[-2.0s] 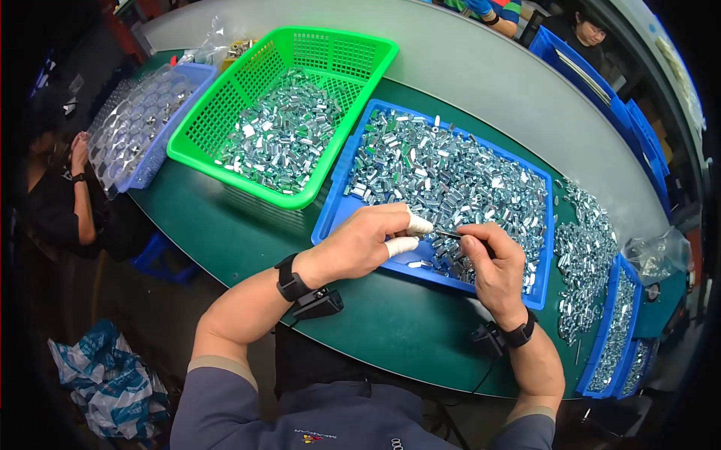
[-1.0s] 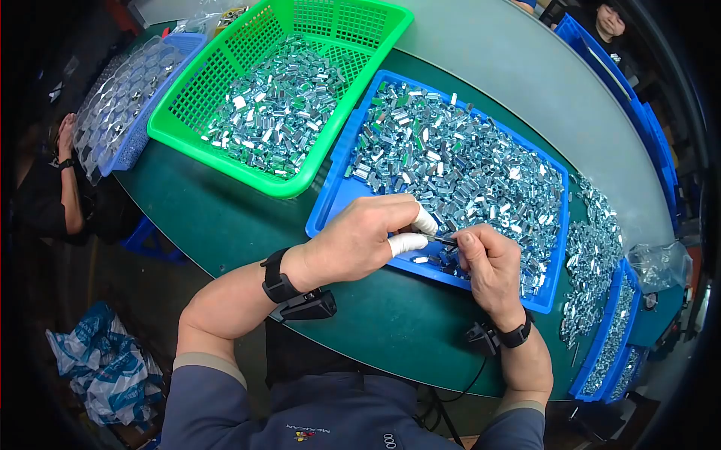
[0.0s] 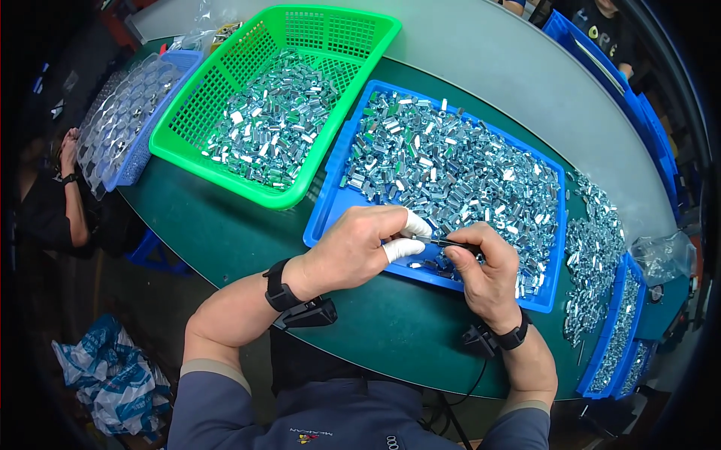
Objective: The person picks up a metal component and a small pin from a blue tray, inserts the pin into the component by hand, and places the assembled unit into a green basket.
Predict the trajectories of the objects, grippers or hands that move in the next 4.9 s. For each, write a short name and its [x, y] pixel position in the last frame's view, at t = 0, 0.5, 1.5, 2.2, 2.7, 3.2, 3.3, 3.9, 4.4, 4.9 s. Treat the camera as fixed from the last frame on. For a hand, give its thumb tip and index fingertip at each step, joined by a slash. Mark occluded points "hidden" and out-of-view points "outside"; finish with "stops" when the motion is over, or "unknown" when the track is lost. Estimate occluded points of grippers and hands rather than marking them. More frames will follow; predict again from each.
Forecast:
thin dark metal rod tool: [453, 244] [441, 243] [449, 220] [429, 231] [419, 232] [421, 232] [420, 231] [460, 226] [454, 217] [428, 221]
left hand: [421, 248]/[420, 234] [420, 247]/[421, 234] [377, 208]/[374, 192] [401, 231]/[398, 217] [401, 235]/[399, 222] [402, 234]/[401, 222] [402, 235]/[401, 223] [345, 186]/[345, 172] [371, 200]/[377, 188] [369, 206]/[373, 195]
right hand: [446, 248]/[451, 239] [444, 247]/[444, 246] [452, 224]/[452, 214] [440, 231]/[439, 224] [430, 235]/[436, 233] [428, 236]/[432, 239] [426, 236]/[431, 241] [451, 228]/[456, 221] [451, 220]/[452, 209] [430, 229]/[426, 213]

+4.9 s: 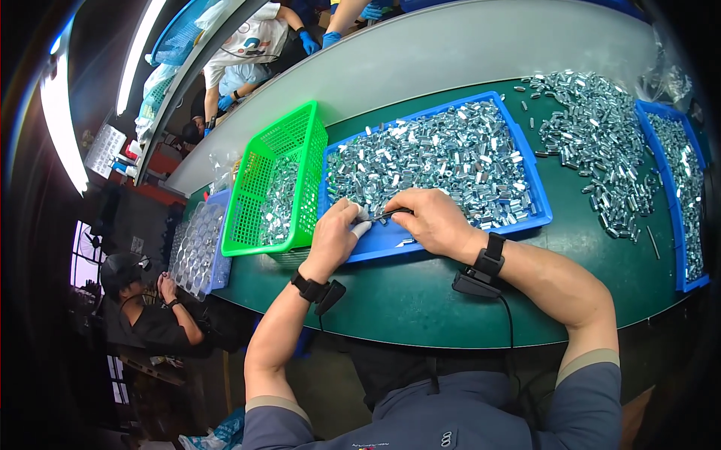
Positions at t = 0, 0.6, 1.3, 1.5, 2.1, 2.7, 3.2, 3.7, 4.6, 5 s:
thin dark metal rod tool: [392, 213] [390, 218] [395, 209] [399, 205] [401, 209] [403, 212] [416, 213] [411, 217] [404, 218] [400, 219]
left hand: [367, 226]/[362, 218] [381, 231]/[378, 220] [363, 225]/[362, 215] [311, 210]/[310, 198] [365, 222]/[365, 215] [395, 225]/[388, 219] [398, 229]/[395, 221] [399, 230]/[396, 222] [397, 231]/[394, 223] [391, 231]/[389, 220]
right hand: [395, 217]/[390, 208] [396, 220]/[401, 219] [389, 215]/[396, 211] [392, 209]/[398, 206] [403, 210]/[404, 205] [414, 208]/[412, 205] [415, 215]/[416, 213] [422, 217]/[423, 214] [406, 217]/[422, 222] [395, 219]/[405, 220]

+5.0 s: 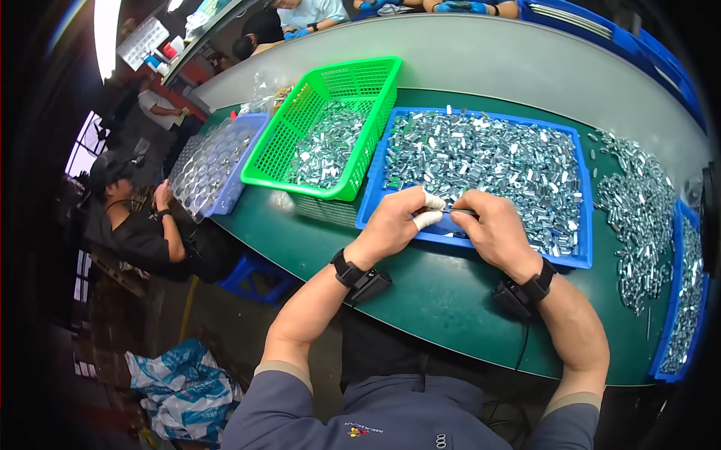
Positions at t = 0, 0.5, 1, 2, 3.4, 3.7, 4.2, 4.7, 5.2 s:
thin dark metal rod tool: [457, 210] [458, 204] [458, 196] [451, 205] [459, 194] [457, 197] [448, 205] [440, 213] [445, 212]
small silver metal component: [443, 210] [417, 197] hidden hidden hidden hidden hidden hidden hidden
left hand: [439, 218]/[441, 206] [410, 202]/[411, 191] [402, 189]/[397, 178] [424, 212]/[424, 201] [416, 213]/[425, 197] [418, 212]/[419, 202] [422, 214]/[421, 204] [425, 218]/[425, 208] [427, 218]/[425, 209]
right hand: [454, 209]/[460, 213] [456, 210]/[458, 201] [458, 205]/[456, 194] [448, 206]/[451, 206] [458, 196]/[462, 192] [455, 201]/[459, 196] unknown

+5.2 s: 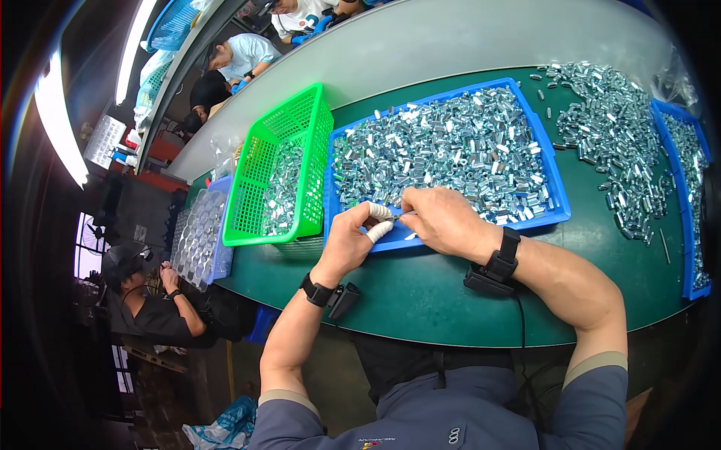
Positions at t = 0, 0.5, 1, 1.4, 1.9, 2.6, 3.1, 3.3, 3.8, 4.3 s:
thin dark metal rod tool: [402, 215] [398, 212] [417, 174] [415, 175] [407, 191] [411, 195] [397, 200] [410, 192] [416, 185] [416, 187]
small silver metal component: hidden hidden hidden hidden [379, 188] [390, 197] [389, 200] [375, 197] hidden hidden
left hand: [392, 225]/[386, 217] [389, 223]/[386, 214] [277, 191]/[270, 179] [400, 210]/[405, 192] [372, 188]/[373, 181] [381, 200]/[383, 190] [383, 202]/[385, 192] [362, 196]/[365, 189] [323, 193]/[317, 177] [391, 222]/[386, 209]
right hand: [401, 215]/[411, 214] [400, 209]/[409, 208] [414, 178]/[413, 170] [415, 178]/[412, 167] [408, 197]/[402, 187] [405, 192]/[411, 194] [405, 197]/[415, 199] [405, 191]/[409, 188] stops

